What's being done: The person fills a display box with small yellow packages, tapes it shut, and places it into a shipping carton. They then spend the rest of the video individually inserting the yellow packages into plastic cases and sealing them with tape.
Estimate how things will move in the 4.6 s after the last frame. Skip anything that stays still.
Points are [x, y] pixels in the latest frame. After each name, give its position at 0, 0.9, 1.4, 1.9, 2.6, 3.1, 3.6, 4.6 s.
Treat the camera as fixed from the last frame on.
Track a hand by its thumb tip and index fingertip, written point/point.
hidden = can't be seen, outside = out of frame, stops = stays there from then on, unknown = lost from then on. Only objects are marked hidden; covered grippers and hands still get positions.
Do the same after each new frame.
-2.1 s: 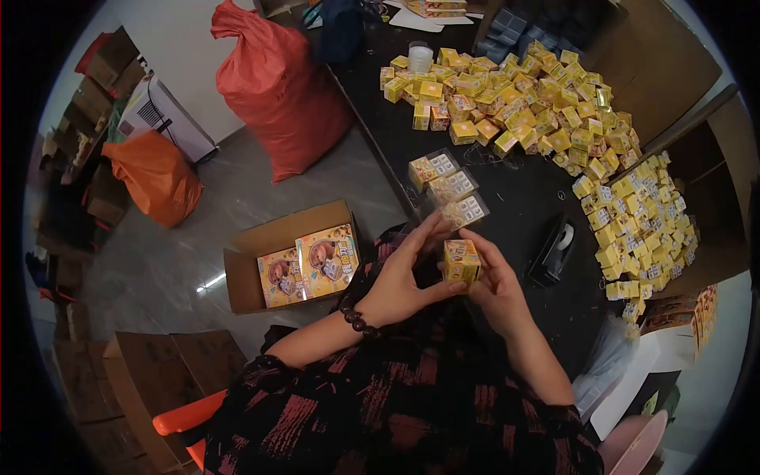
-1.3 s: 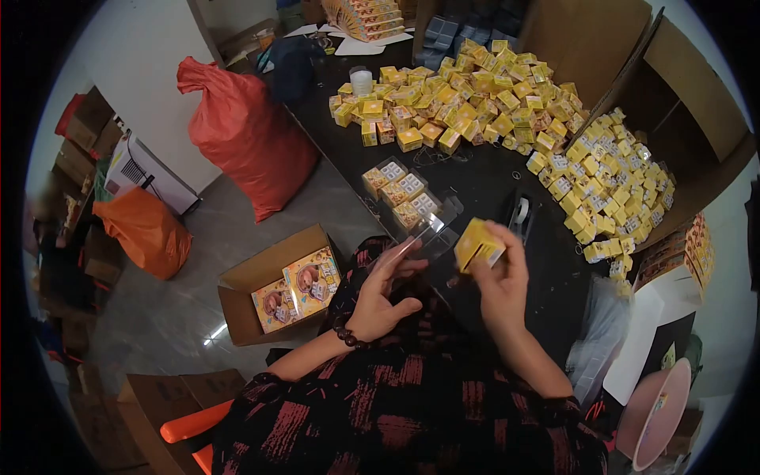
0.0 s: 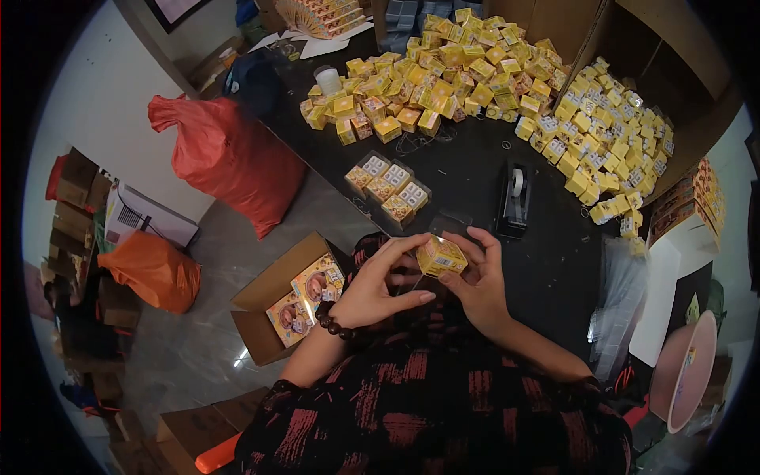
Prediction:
small yellow printed box: [441, 256] [430, 278] [436, 282] [375, 328] [437, 272] [434, 295] [430, 299] [445, 328]
clear plastic case: [430, 253] [428, 277] [435, 280] [400, 331] [448, 267] [448, 288] [445, 284] [446, 310]
yellow keychain toy with white keys: hidden hidden [606, 211] [602, 212] [504, 269] [443, 290] [441, 289] [436, 301]
left hand: [429, 294]/[430, 239] [425, 288]/[410, 244] [428, 289]/[427, 249] [376, 337]/[401, 311] [438, 288]/[440, 240] [446, 305]/[450, 251] [452, 313]/[446, 247] [435, 293]/[458, 269]
right hand: [441, 274]/[456, 238] [449, 265]/[449, 259] [447, 268]/[439, 261] [602, 224]/[604, 204] [503, 290]/[501, 239] [479, 293]/[479, 274] [471, 301]/[465, 290] [459, 298]/[468, 291]

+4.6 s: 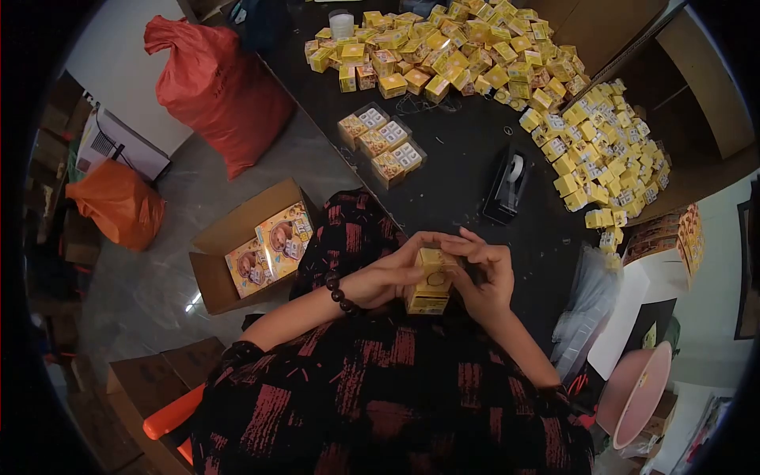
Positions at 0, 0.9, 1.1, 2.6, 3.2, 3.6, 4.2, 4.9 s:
small yellow printed box: [425, 302] [438, 301] [449, 291] [481, 237] [482, 236] [455, 242] [426, 205] [395, 168]
clear plastic case: [429, 283] [444, 285] [454, 279] [488, 226] [478, 219] [456, 227] [420, 168] [401, 161]
yellow keychain toy with white keys: [432, 271] [456, 272] [469, 271] [498, 218] [482, 207] [463, 213] [428, 166] [411, 156]
clear plastic case: hidden hidden hidden hidden hidden hidden [569, 365] [472, 282]
left hand: [423, 262]/[447, 241] [456, 293]/[467, 255] [472, 264]/[481, 245] [497, 208]/[502, 203] [455, 180]/[485, 195] [438, 197]/[454, 201] [412, 172]/[420, 138] [465, 279]/[467, 249]
right hand: [444, 272]/[455, 266] [465, 279]/[460, 260] [479, 274]/[475, 254] [520, 202]/[516, 207] [487, 253]/[481, 258] [458, 272]/[466, 275] [560, 366]/[580, 370] [495, 291]/[493, 279]

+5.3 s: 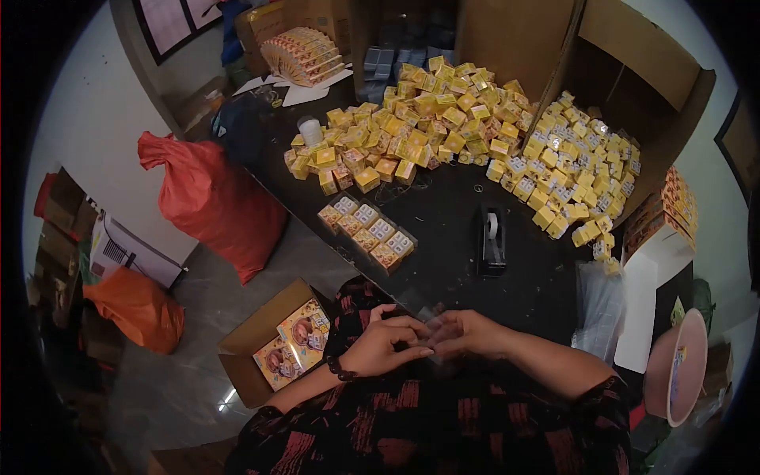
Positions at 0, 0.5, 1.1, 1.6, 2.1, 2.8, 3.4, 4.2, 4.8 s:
clear plastic case: [423, 327] [402, 333] [358, 244] [406, 282] [412, 285] [407, 315] [389, 327] [384, 326] [390, 351]
small yellow printed box: [405, 172] [402, 173] [375, 301] [443, 266] [423, 284] [406, 303] [389, 313] [383, 319] [377, 340]
left hand: [421, 355]/[420, 350] [380, 340]/[395, 321] [384, 320]/[349, 255] [390, 318]/[391, 283] [404, 319]/[404, 287] [399, 327]/[388, 285] [390, 318]/[380, 289] [381, 323]/[372, 289] [370, 340]/[377, 312]
right hand: [437, 348]/[427, 330] [405, 184]/[405, 165] [384, 317]/[373, 282] [443, 278]/[451, 241] [436, 299]/[434, 270] [393, 291]/[384, 259] [321, 292]/[302, 268] [337, 273]/[315, 258] [536, 238]/[543, 227]

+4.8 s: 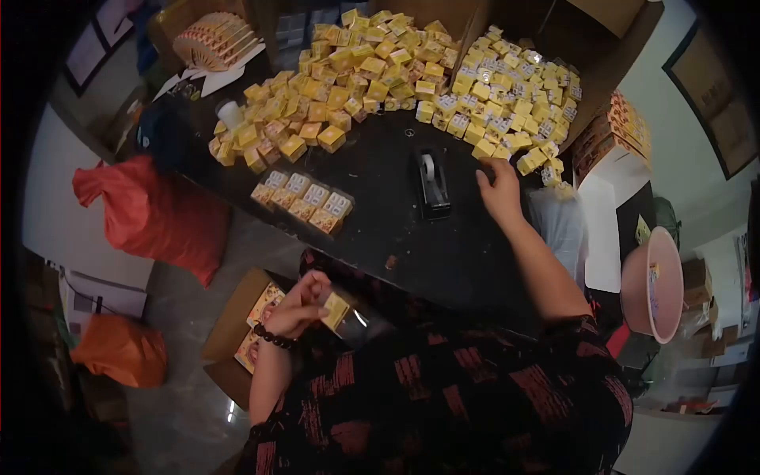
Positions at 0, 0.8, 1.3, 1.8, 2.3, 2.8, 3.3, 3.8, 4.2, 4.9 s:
clear plastic case: [350, 319] [393, 244] [385, 270] [378, 282] [361, 281] [363, 306] [388, 327] [406, 331] [407, 327] [392, 323]
small yellow printed box: [334, 311] [387, 253] [379, 292] [366, 298] [357, 294] [359, 312] [395, 341] [410, 339] [411, 337] [396, 333]
yellow keychain toy with white keys: [502, 153] [467, 196] [398, 267] [391, 279] [377, 270] [373, 285] [388, 299] [405, 305] [406, 300] [395, 297]
left hand: [327, 313]/[327, 282] [407, 274]/[393, 217] [399, 316]/[386, 243] [395, 320]/[388, 248] [386, 315]/[374, 249] [382, 329]/[379, 270] [351, 292]/[398, 274] [396, 331]/[422, 312] [394, 316]/[422, 306] [400, 322]/[404, 296]
right hand: [478, 173]/[484, 160] [471, 224]/[477, 173] [420, 294]/[396, 259] [417, 294]/[401, 278] [401, 295]/[391, 289] [387, 308]/[385, 304] [400, 292]/[404, 260] [411, 276]/[420, 254] [398, 283]/[405, 271] [396, 307]/[395, 302]

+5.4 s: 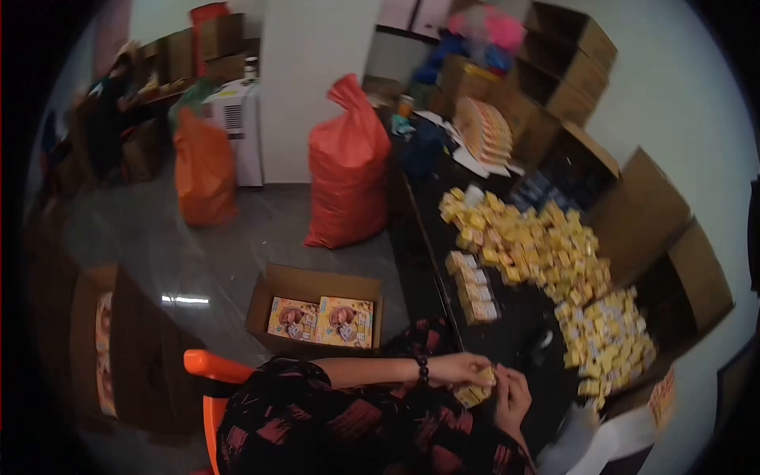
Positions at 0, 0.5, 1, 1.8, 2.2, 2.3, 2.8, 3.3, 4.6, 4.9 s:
clear plastic case: [476, 387] [484, 389] [514, 368] [519, 362] [514, 373] [515, 368] [515, 369] [519, 363] [465, 254] [465, 254]
small yellow printed box: [469, 395] [477, 397] [507, 375] [507, 379] [508, 381] [508, 375] [508, 376] [518, 373] [458, 252] [458, 252]
yellow keychain toy with white keys: [483, 380] [488, 385] [518, 365] [520, 361] [518, 369] [520, 364] [519, 366] [521, 355] [473, 253] [473, 253]
clear plastic case: hidden hidden hidden hidden hidden hidden hidden hidden outside [540, 409]
left hand: [489, 383]/[491, 379] [496, 370]/[500, 374] [532, 358]/[531, 356] [518, 366]/[532, 352] [526, 360]/[532, 360] [528, 354]/[531, 352] [532, 356]/[531, 359] [518, 333]/[530, 356] [484, 373]/[497, 356] [522, 417]/[544, 402]
right hand: [498, 382]/[497, 376] [506, 383]/[508, 372] [539, 359]/[536, 359] [526, 374]/[523, 377] [522, 378]/[521, 384] [545, 368]/[543, 371] [527, 374]/[523, 376] [519, 378]/[516, 386] outside [543, 421]/[546, 419]

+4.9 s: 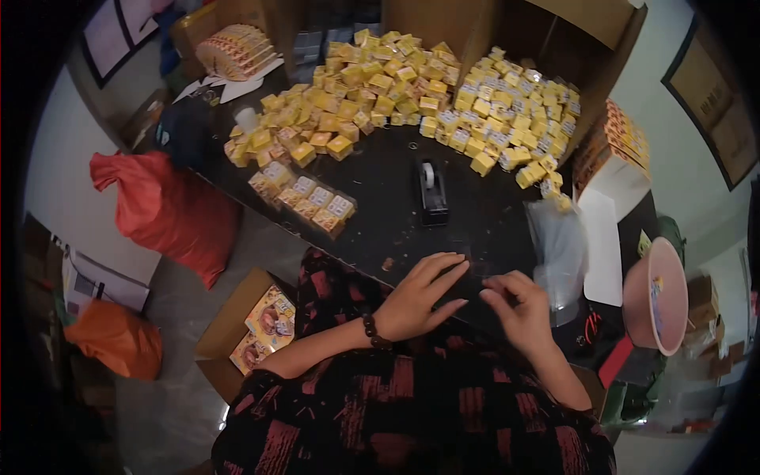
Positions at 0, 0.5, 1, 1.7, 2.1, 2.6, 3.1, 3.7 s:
clear plastic case: [473, 280] [396, 279] [374, 302] [301, 234] [324, 214] [345, 239] [350, 246] [343, 284]
small yellow printed box: [340, 146] [340, 146] [340, 146] [325, 224] [342, 281] [386, 217] [361, 228] [347, 279]
left hand: [460, 304]/[468, 272] [401, 295]/[396, 287] [360, 309]/[366, 302] [333, 281]/[297, 217] [367, 300]/[323, 224] [368, 290]/[351, 235] [345, 270]/[343, 232] [339, 306]/[323, 254]
right hand: [490, 289]/[493, 283] [407, 274]/[404, 263] [350, 226]/[350, 211] [341, 252]/[334, 200] [361, 282]/[342, 252] [393, 231]/[388, 192] [381, 238]/[367, 226] [360, 263]/[357, 258]

